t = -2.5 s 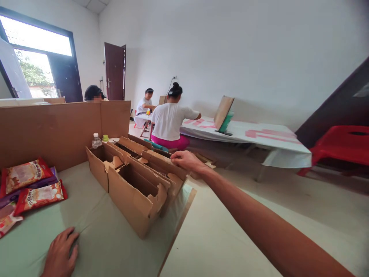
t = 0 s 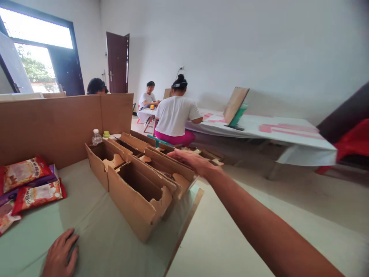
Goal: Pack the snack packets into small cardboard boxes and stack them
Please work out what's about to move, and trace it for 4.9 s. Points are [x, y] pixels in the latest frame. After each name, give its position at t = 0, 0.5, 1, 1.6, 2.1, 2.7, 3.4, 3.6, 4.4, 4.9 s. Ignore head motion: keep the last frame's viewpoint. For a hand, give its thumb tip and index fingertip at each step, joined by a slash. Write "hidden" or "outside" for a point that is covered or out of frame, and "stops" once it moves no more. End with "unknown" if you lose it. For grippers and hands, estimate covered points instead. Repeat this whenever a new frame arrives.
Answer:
beige and white snack pouch with red trim: hidden hidden hidden hidden hidden [171, 146] [179, 135] [175, 127] [30, 206] [16, 221]
right hand: [173, 152]/[166, 158] [182, 172]/[173, 166] [175, 158]/[174, 161] [170, 166]/[171, 162] unknown

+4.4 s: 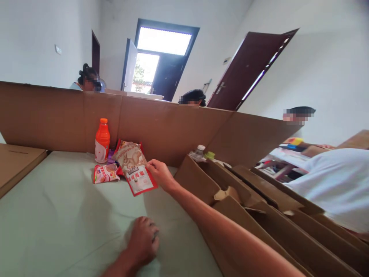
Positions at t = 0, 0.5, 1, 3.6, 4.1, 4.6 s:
beige and white snack pouch with red trim: [135, 168] [113, 169] [110, 162] stops
large red rice cracker packet: hidden hidden hidden outside outside [270, 178]
left hand: [155, 239]/[161, 236] [155, 242]/[159, 235] [152, 225]/[157, 224] unknown
right hand: [143, 163]/[145, 168] [122, 169]/[124, 168] [154, 217]/[150, 217] outside outside [308, 155]/[300, 164]

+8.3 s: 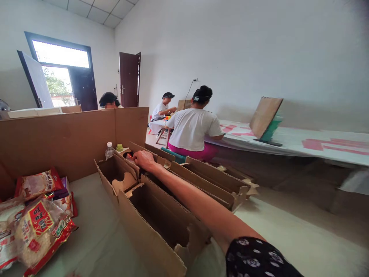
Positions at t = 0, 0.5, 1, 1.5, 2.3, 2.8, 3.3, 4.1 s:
small red snack packet: hidden [138, 168] [117, 148] outside outside outside outside outside
right hand: [132, 162]/[134, 159] [135, 156]/[137, 154] [125, 136]/[120, 134] [30, 194]/[35, 194] outside outside [8, 234]/[13, 226] [28, 250]/[18, 254]

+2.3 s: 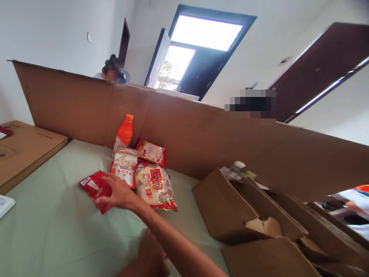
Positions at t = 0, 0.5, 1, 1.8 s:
small red snack packet: [97, 189] [99, 183] [134, 155] [136, 156]
right hand: [97, 204]/[100, 180] [108, 194]/[103, 189] [142, 161]/[140, 158] [158, 183]/[153, 180]

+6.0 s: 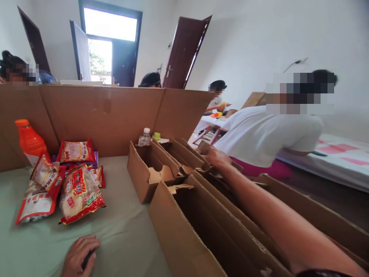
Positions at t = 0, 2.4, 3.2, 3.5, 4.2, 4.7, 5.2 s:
purple tissue pack: hidden [194, 124] outside outside [12, 252] [11, 254] [15, 251]
left hand: [96, 252]/[100, 246] [95, 248]/[98, 241] outside outside outside outside [18, 263]/[4, 245]
right hand: [197, 154]/[201, 152] [198, 125]/[211, 108] [47, 229]/[40, 210] [49, 269]/[49, 228] [52, 246]/[58, 218] [54, 253]/[54, 250] [59, 252]/[56, 240]

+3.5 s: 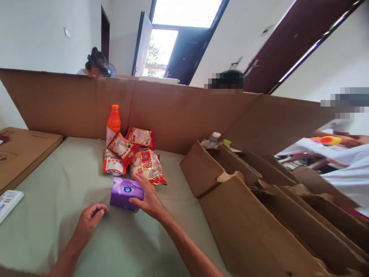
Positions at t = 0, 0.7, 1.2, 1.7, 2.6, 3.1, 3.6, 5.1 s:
purple tissue pack: [127, 194] [118, 178] stops
small open cardboard box: [259, 231] [259, 231] [259, 231] [259, 231] [259, 231] [259, 231] [259, 231] [205, 227]
left hand: [103, 208]/[108, 210] [108, 213]/[113, 212] [101, 194]/[97, 181] [106, 190]/[97, 176] [111, 235]/[116, 223] unknown
right hand: [130, 199]/[130, 176] [125, 190]/[129, 174] [127, 194]/[125, 192] [128, 196]/[125, 188] [122, 254]/[116, 236] [195, 216]/[185, 205] [238, 216]/[237, 206] [230, 247]/[213, 247]

